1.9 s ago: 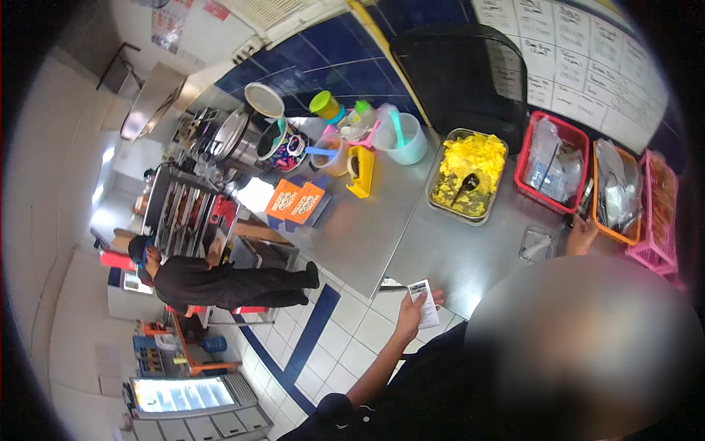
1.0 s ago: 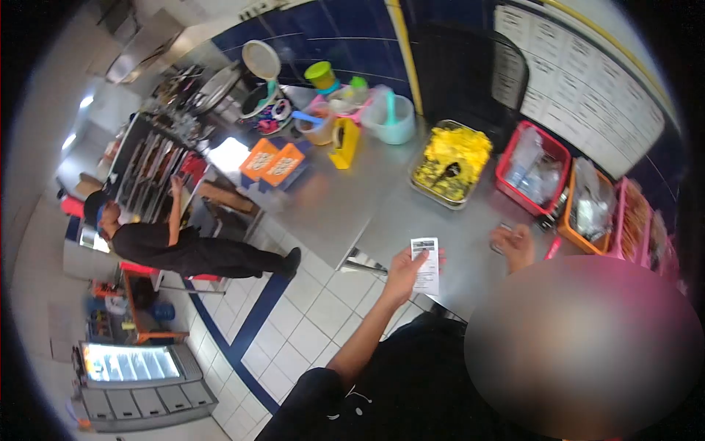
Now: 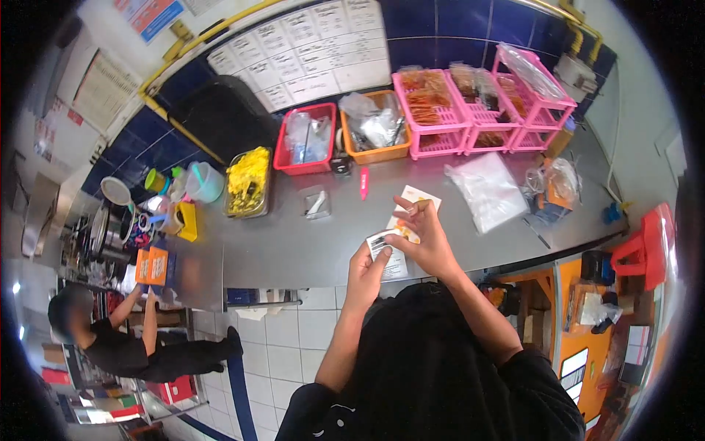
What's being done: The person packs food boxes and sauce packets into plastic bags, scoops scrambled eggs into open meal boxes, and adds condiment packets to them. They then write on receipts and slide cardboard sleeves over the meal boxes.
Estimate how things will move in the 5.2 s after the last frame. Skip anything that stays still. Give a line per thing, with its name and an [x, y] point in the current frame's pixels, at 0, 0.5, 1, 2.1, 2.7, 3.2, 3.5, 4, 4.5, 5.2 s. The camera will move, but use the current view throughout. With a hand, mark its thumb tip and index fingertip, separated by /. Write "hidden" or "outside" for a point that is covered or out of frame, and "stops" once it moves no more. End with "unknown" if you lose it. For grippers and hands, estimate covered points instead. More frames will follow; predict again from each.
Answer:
white printed receipt: [388, 254] [399, 233] [379, 228] [411, 218] [409, 220] [406, 215] stops
clear plastic bag: hidden hidden hidden hidden hidden hidden hidden [489, 194] [487, 190] [525, 263]
left hand: [385, 244]/[389, 232] [397, 244]/[394, 225] [380, 240]/[378, 222] [403, 236]/[403, 243] [398, 242]/[397, 246] [377, 200]/[386, 209] [378, 202]/[385, 210] [362, 277]/[364, 275] [355, 290]/[359, 286] [465, 239]/[492, 238]
right hand: [390, 236]/[412, 216] [420, 239]/[432, 225] [399, 246]/[403, 247] [424, 199]/[430, 192] [428, 192]/[425, 191] [435, 233]/[429, 241] [445, 214]/[443, 212] [478, 199]/[482, 194] [501, 162]/[497, 165] [559, 284]/[544, 288]

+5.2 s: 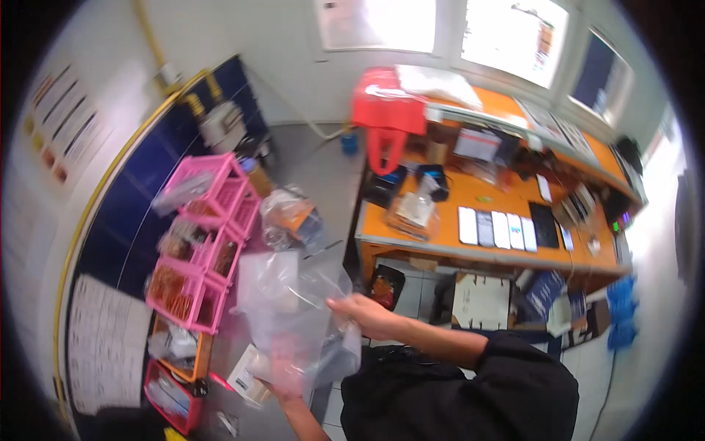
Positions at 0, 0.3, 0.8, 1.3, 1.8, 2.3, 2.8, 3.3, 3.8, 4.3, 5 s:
clear plastic bag: [303, 322] [401, 387] [417, 423] [468, 400] [545, 308] [523, 334] [532, 317] [555, 285] [534, 298] [471, 337] [301, 437]
left hand: [258, 372]/[280, 333] [330, 410]/[381, 380] outside outside/[447, 430] [512, 354]/[513, 354] [521, 327]/[517, 328] [527, 313]/[522, 309] [545, 282]/[540, 286] [498, 324]/[495, 329] [449, 356]/[449, 364] outside
right hand: [333, 296]/[333, 312] [458, 345]/[446, 363] [445, 373]/[444, 383] [513, 337]/[508, 353] [569, 274]/[564, 279] [534, 336]/[529, 334] [543, 301]/[543, 291] [566, 275]/[571, 270] [565, 264]/[573, 275] [485, 307]/[487, 307] [328, 381]/[322, 377]

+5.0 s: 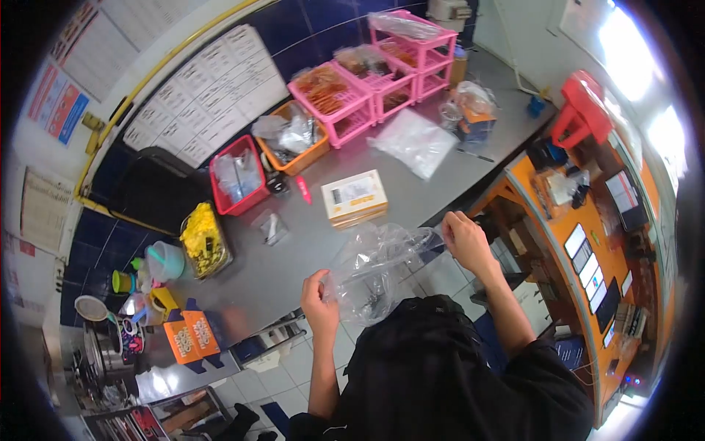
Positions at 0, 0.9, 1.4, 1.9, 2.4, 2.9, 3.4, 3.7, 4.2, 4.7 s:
white printed receipt: [352, 191] [355, 153] [346, 145] [346, 145] [346, 145] [346, 145] [346, 145] [346, 145] [346, 145] [352, 144]
white and orange meal box: [354, 194] [359, 156] [347, 150] [347, 150] [347, 150] [347, 150] [347, 150] [347, 150] [347, 150] [354, 151]
white and orange meal box: [359, 217] [359, 217] [350, 203] [363, 155] [318, 236] [349, 228] [344, 233] [333, 231] [345, 229] [345, 229]
clear plastic bag: [372, 270] [329, 256] [334, 246] [337, 221] [345, 229] [326, 227] [330, 226] [323, 224] [317, 202] [318, 191]
left hand: [332, 283]/[323, 272] [312, 278]/[300, 272] [299, 261]/[291, 255] [307, 236]/[300, 231] [301, 247]/[307, 241] [285, 246]/[289, 239] [289, 235]/[289, 227] [288, 241]/[282, 239] [275, 236]/[276, 228] [301, 220]/[275, 204]
right hand: [446, 235]/[447, 227] [378, 166]/[365, 134] [361, 209]/[339, 185] [380, 164]/[350, 124] [335, 246]/[310, 209] [359, 239]/[338, 221] [349, 233]/[322, 224] [335, 232]/[312, 225] [355, 157]/[346, 153] [363, 153]/[364, 138]

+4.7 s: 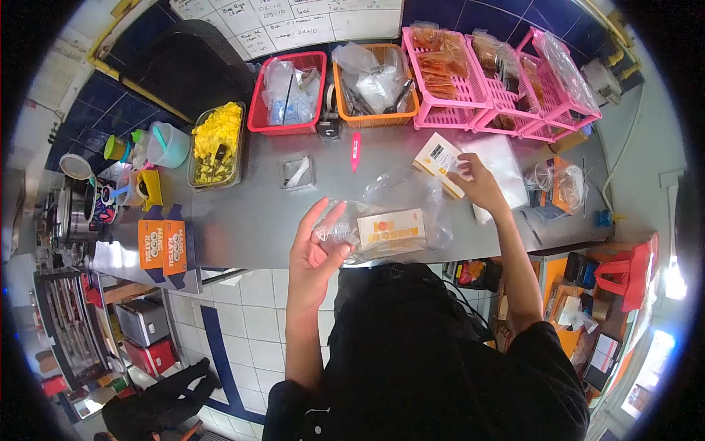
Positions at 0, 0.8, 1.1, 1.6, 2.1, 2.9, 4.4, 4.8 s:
white printed receipt: [444, 157] hidden hidden [391, 236] [389, 232] [414, 200] stops
white and orange meal box: [442, 164] [395, 158] [347, 218] [391, 238] [393, 234] [412, 207] stops
clear plastic bag: [388, 218] [363, 256] [357, 261] [385, 239] [388, 232] [402, 241] [403, 200] [403, 200]
left hand: [348, 244]/[324, 197] [317, 273]/[312, 214] [310, 262]/[301, 216] [308, 262]/[318, 212] [331, 259]/[340, 212] [373, 269]/[378, 226] [357, 93]/[356, 96] [357, 87]/[356, 84]
right hand: [449, 175]/[458, 155] [415, 193]/[389, 99] [353, 252]/[343, 182] [406, 257]/[391, 210] [432, 231]/[413, 205] [429, 247]/[443, 229] [525, 283]/[524, 281] [514, 269]/[512, 265]

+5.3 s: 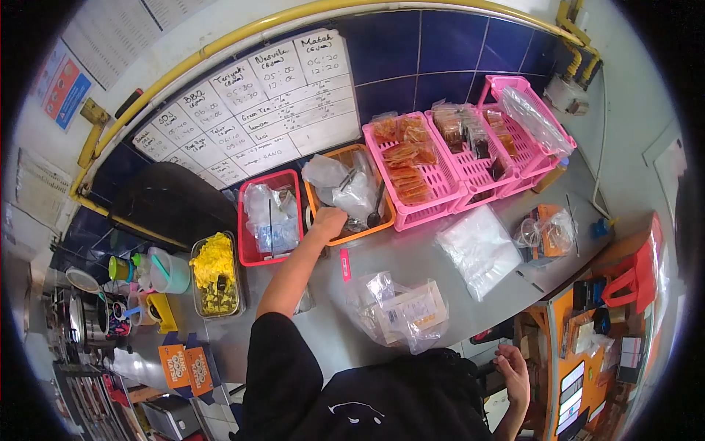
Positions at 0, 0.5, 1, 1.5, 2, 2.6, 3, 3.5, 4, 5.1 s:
white and orange meal box: [412, 311] [412, 311] [412, 311] [412, 311] [412, 311] [412, 311] [412, 311] [412, 311] [412, 311] [398, 319]
clear plastic bag: [397, 311] [397, 311] [397, 311] [397, 311] [391, 311] [395, 304] [397, 309] [399, 296] [415, 304] [420, 286]
wrapped black plastic spoons: [350, 224] [329, 240] [333, 281] [307, 335] [414, 311] [444, 291] [376, 312] hidden hidden hidden
left hand: [336, 220]/[336, 218] [318, 244]/[311, 244] [321, 284]/[318, 274] [304, 334]/[305, 339] [347, 364]/[332, 297] [377, 342]/[377, 320] [367, 363]/[362, 326] [381, 356]/[372, 321] [403, 364]/[397, 337] [424, 306]/[417, 297]
right hand: [500, 354]/[501, 346] [478, 349]/[483, 329] [420, 275]/[422, 268] [345, 329]/[328, 295] [421, 298]/[408, 298] [443, 284]/[434, 277] [390, 313]/[376, 305] [403, 296]/[394, 287] [476, 309]/[467, 298] [426, 341]/[421, 293]

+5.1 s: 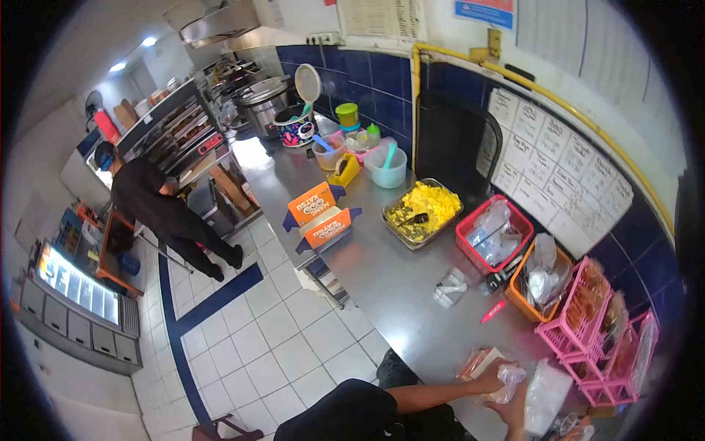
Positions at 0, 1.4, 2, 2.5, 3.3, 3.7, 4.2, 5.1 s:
white and orange meal box: [487, 370] [463, 383] [287, 439] [220, 427] outside outside [522, 404] [488, 356]
white and orange meal box: hidden hidden outside [219, 425] outside outside [492, 402] hidden
clear plastic bag: [493, 376] [476, 387] [286, 436] [226, 440] outside outside [517, 412] [476, 372]
wrapped black plastic spoons: hidden hidden hidden outside hidden hidden [482, 409] hidden
left hand: [512, 379]/[517, 370] [402, 409]/[408, 390] [280, 407]/[318, 417] outside/[252, 420] outside outside outside/[463, 434] [481, 363]/[490, 355]
right hand: [492, 398]/[528, 368] [447, 383]/[462, 373] outside outside outside outside [535, 429]/[544, 423] [489, 368]/[494, 362]

